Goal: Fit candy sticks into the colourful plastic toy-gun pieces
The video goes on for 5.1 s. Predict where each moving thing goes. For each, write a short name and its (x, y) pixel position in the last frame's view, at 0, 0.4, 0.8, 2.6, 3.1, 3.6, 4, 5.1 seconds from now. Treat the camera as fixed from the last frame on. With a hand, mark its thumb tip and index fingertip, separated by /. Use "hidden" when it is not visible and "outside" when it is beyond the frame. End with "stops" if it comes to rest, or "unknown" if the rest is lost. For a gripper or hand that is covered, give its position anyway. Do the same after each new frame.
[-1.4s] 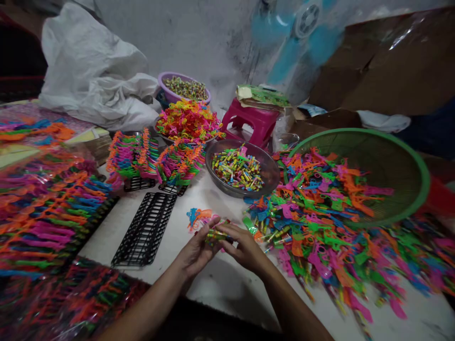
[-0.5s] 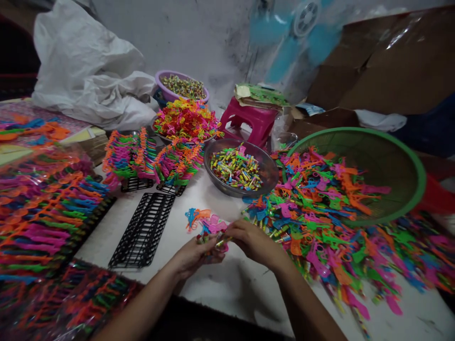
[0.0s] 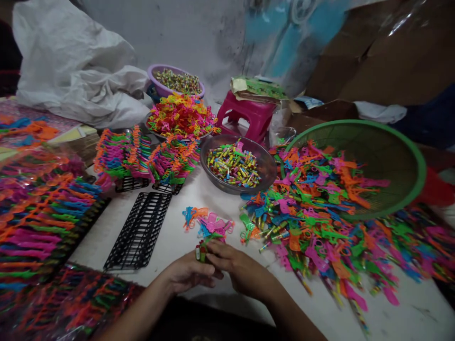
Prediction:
bunch of candy sticks: (203, 252) (189, 241) (198, 238) (198, 239) (201, 236) (207, 234) (211, 238) hidden
bunch of pink and green toy guns: (215, 227) (212, 229) (224, 231) (221, 234) (240, 233) (231, 236) (250, 229) hidden
left hand: (213, 274)/(220, 257) (206, 241)/(204, 239) (215, 239)/(213, 230) (210, 237)/(210, 230) (213, 232)/(213, 229) (224, 238)/(222, 237) (227, 241)/(221, 232) unknown
right hand: (227, 268)/(202, 257) (215, 231)/(218, 224) (228, 227)/(234, 233) (266, 225)/(268, 216) (246, 233)/(244, 230) (253, 243)/(246, 222) (241, 230)/(241, 243) (302, 212)/(294, 214)

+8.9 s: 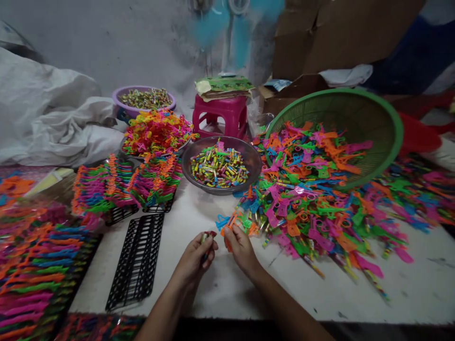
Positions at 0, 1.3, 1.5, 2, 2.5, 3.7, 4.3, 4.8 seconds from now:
bunch of candy sticks: (207, 242) (195, 227) (196, 227) hidden hidden hidden (187, 227) (195, 237)
blue and orange toy guns: hidden hidden hidden hidden (291, 144) (219, 252) stops
cluster of pink and green toy guns: hidden hidden hidden hidden (274, 171) (206, 228) stops
left hand: (213, 236)/(216, 235) (202, 225)/(200, 221) (201, 225)/(201, 221) unknown
right hand: (226, 228)/(226, 239) (275, 162)/(282, 151) (266, 159)/(279, 141) (281, 147)/(281, 137) (284, 158)/(281, 148) (290, 153)/(297, 160) (223, 173)/(226, 174) (225, 174)/(225, 166)

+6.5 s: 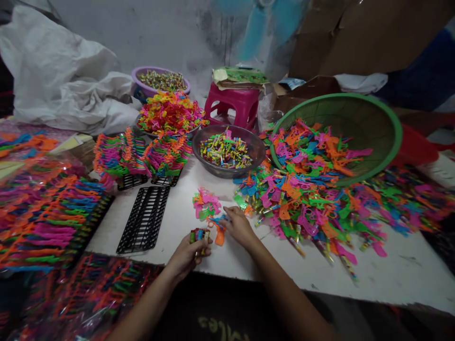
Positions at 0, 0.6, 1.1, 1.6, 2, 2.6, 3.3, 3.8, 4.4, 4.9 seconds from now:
bunch of candy sticks: (198, 236) (203, 225) (208, 230) (212, 231) (229, 230) (219, 232) (223, 235) (201, 216) (229, 222) (211, 222)
blue and orange toy guns: (220, 227) (227, 226) (229, 217) (230, 217) (245, 212) (281, 207) (244, 217) (282, 215) hidden hidden
cluster of pink and green toy guns: (207, 204) (207, 204) (207, 204) (207, 204) (207, 204) (207, 204) (207, 204) (207, 204) (245, 212) (245, 211)
left hand: (210, 239)/(208, 234) (216, 225)/(213, 228) (222, 232)/(219, 228) (225, 231)/(220, 242) (243, 232)/(239, 236) (232, 234)/(231, 226) (236, 235)/(236, 229) (213, 216)/(208, 210) (236, 224)/(233, 218) (223, 221)/(220, 219)
right hand: (221, 221)/(221, 213) (225, 233)/(227, 227) (233, 218)/(232, 226) (233, 220)/(231, 226) (247, 213)/(244, 221) (272, 208)/(267, 215) (245, 222)/(242, 226) (273, 213)/(278, 212) (308, 214)/(316, 201) (309, 212)/(308, 207)

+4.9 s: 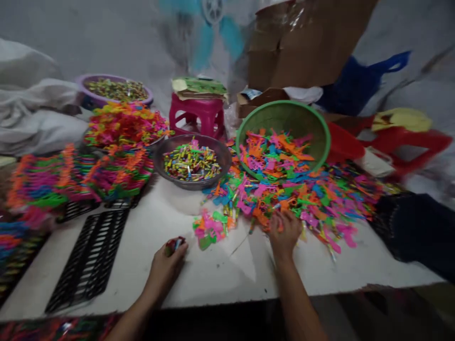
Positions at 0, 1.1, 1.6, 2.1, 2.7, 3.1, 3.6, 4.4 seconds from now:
bunch of candy sticks: (174, 246) (171, 251) (184, 248) (183, 251) (181, 255) (179, 249) (181, 263) hidden
cluster of pink and green toy guns: (212, 226) (191, 232) (196, 233) (200, 234) (194, 257) (198, 241) (199, 239) (189, 237)
right hand: (273, 217)/(272, 211) (191, 242)/(191, 250) unknown

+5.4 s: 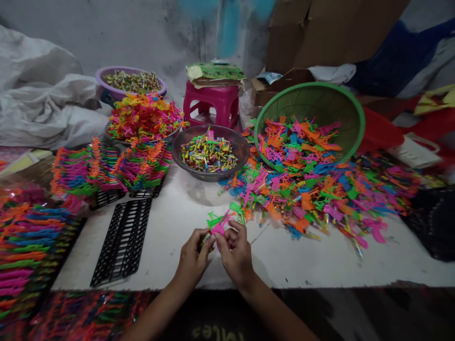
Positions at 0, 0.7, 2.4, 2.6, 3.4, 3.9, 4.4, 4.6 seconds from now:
bunch of candy sticks: (203, 242) (198, 240) (187, 216) (187, 216) (193, 214) (197, 213) (186, 228) (197, 224)
handful of mixed-colour toy guns: hidden hidden hidden hidden (274, 131) (229, 201) (221, 213) (219, 212)
left hand: (215, 239)/(213, 234) (205, 233)/(203, 224) (191, 214)/(195, 213) (194, 213)/(199, 215) unknown
right hand: (220, 234)/(227, 222) (269, 203)/(270, 194) (202, 158)/(207, 159) (210, 183)/(212, 185) (269, 136)/(275, 136) (232, 200)/(233, 205) (220, 217)/(220, 220) (212, 223)/(215, 218)

